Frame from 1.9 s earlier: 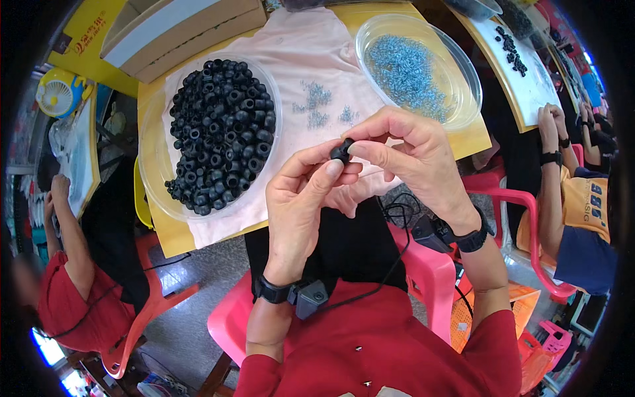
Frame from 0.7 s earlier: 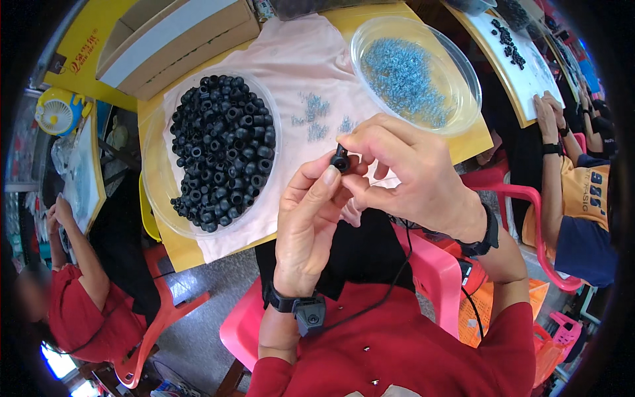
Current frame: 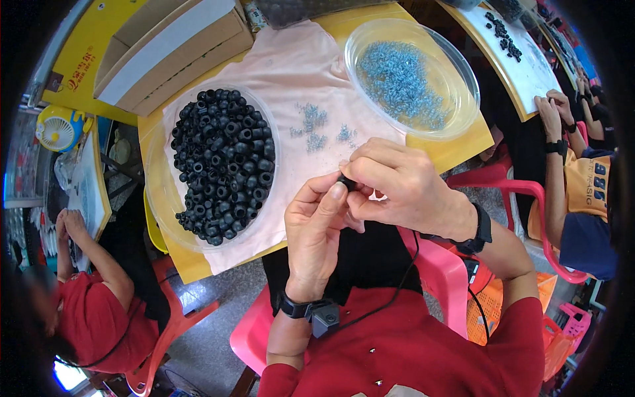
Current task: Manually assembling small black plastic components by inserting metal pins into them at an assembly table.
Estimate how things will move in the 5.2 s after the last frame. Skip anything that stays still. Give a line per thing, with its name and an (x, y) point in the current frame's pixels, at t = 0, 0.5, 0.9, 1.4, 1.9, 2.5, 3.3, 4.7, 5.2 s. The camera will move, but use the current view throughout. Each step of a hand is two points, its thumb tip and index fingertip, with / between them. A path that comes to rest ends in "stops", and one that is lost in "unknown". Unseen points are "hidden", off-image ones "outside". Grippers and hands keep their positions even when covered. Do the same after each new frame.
round black plastic housing: (346, 183) (337, 173) (341, 177) (344, 176) (348, 183) (342, 182) (357, 193) hidden hidden
left hand: (335, 185)/(344, 174) (334, 183)/(334, 163) (342, 187)/(339, 167) (334, 188)/(341, 172) (349, 188)/(350, 174) (332, 186)/(340, 169) (354, 198)/(366, 200) (251, 188)/(240, 171) (274, 202)/(257, 185)
right hand: (357, 191)/(366, 181) (360, 182)/(366, 167) (354, 179)/(360, 173) (347, 182)/(366, 167) (354, 181)/(370, 177) (364, 190)/(367, 158) (357, 207)/(372, 186) (378, 143)/(375, 128) (356, 143)/(366, 137)

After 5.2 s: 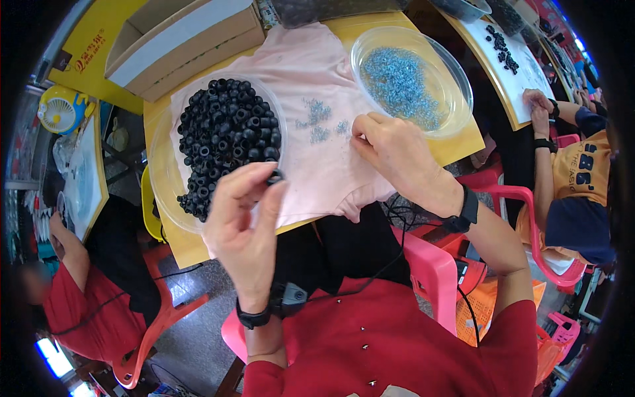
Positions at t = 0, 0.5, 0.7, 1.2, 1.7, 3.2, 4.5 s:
round black plastic housing: (275, 178) (343, 175) (341, 177) (350, 189) (307, 216) (327, 235) (343, 175)
small metal spring: hidden hidden (356, 166) hidden hidden (329, 233) hidden
left hand: (280, 187)/(265, 169) (344, 187)/(342, 164) (336, 184)/(335, 164) (347, 199)/(351, 176) (289, 214)/(308, 195) (319, 242)/(329, 224) (340, 184)/(335, 167)
right hand: (356, 139)/(365, 133) (362, 174)/(367, 164) (363, 173)/(364, 161) (367, 194)/(366, 183) (324, 219)/(293, 201) (357, 169)/(353, 153) (358, 166)/(355, 160)

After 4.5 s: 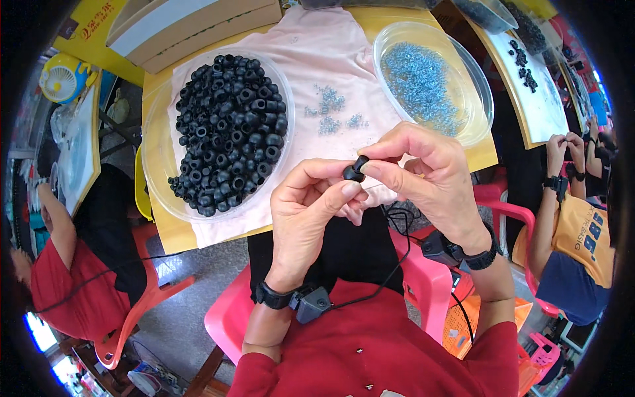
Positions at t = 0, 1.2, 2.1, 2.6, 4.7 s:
round black plastic housing: (353, 174) (350, 169) (348, 162) (352, 171) (349, 176)
small black plastic plunger: (361, 162) (370, 147) (353, 152) hidden hidden
left hand: (348, 183)/(345, 163) (343, 176)/(347, 160) stops
right hand: (372, 167)/(369, 159) (381, 157)/(382, 147) (365, 176)/(373, 164) (364, 184)/(373, 173) (354, 186)/(362, 166)

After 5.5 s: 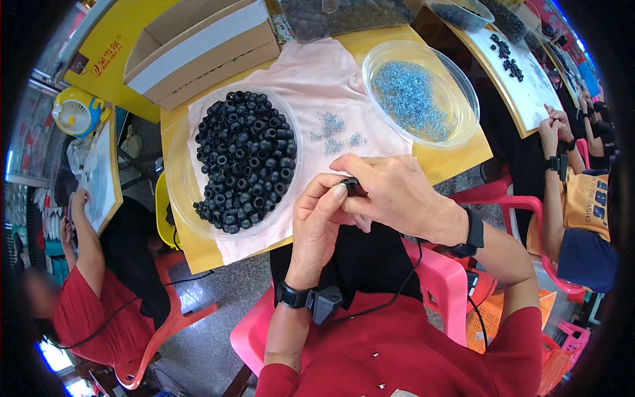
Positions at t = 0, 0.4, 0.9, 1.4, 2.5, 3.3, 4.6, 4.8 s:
round black plastic housing: (349, 186) (350, 180) (335, 171) (339, 177) (348, 178) stops
small black plastic plunger: (359, 191) (359, 181) (368, 163) (374, 170) (355, 168) stops
left hand: (337, 186)/(349, 183) (337, 181)/(350, 179) (330, 177)/(338, 166) (332, 180)/(342, 170) (344, 184)/(350, 171) (339, 180)/(344, 168) (342, 186)/(347, 176) (340, 186)/(346, 178)
right hand: (344, 193)/(355, 177) (354, 189)/(343, 165) (378, 174)/(370, 154) (383, 177)/(383, 166) (361, 170)/(357, 161) (362, 171)/(356, 162) (362, 175)/(362, 163) (362, 174)/(360, 166)

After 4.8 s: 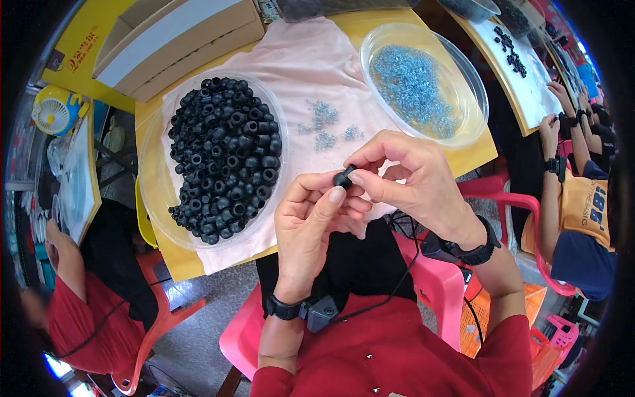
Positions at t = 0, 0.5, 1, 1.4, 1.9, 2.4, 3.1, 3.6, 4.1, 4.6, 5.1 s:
round black plastic housing: (342, 181) (343, 181) (345, 177) (340, 178) (344, 178) (352, 174) (360, 171) (368, 172) (361, 167) (371, 190) (370, 177)
small black plastic plunger: (350, 171) (351, 170) (352, 168) (345, 170) (349, 171) (358, 166) (366, 162) (373, 162) (367, 155) hidden hidden
left hand: (333, 189)/(339, 179) (336, 189)/(340, 177) (337, 184)/(344, 175) (333, 186)/(339, 174) (338, 184)/(343, 175) (341, 182)/(345, 171) (354, 179)/(357, 170) (358, 180)/(362, 170) (345, 171)/(353, 165) (357, 188)/(374, 180) (360, 179)/(365, 169)
right hand: (359, 177)/(356, 166) (361, 177)/(365, 167) (362, 180)/(369, 171) (356, 182)/(364, 173) (364, 187)/(367, 171) (370, 190)/(381, 178) (378, 166)/(385, 157) (382, 173)/(394, 161) (377, 178)/(371, 144) (374, 175)/(358, 164) (376, 188)/(374, 157)

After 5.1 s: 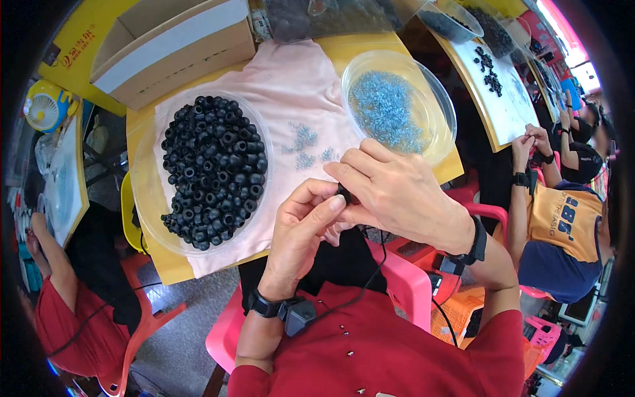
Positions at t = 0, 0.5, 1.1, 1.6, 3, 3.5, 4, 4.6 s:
round black plastic housing: (343, 195) (340, 198) (344, 212) (342, 208) hidden hidden hidden hidden
left hand: (334, 197)/(339, 187) (335, 196)/(344, 200) (340, 212)/(348, 213) (340, 210)/(346, 210) (333, 211)/(334, 194) (314, 216)/(318, 197) (349, 214)/(357, 184) (372, 216)/(370, 188)
right hand: (348, 204)/(347, 178) (342, 208)/(346, 181) (341, 226)/(353, 204) (343, 222)/(356, 201) (323, 205)/(320, 174) (295, 211)/(288, 163) (303, 214)/(290, 159) (325, 218)/(309, 158)

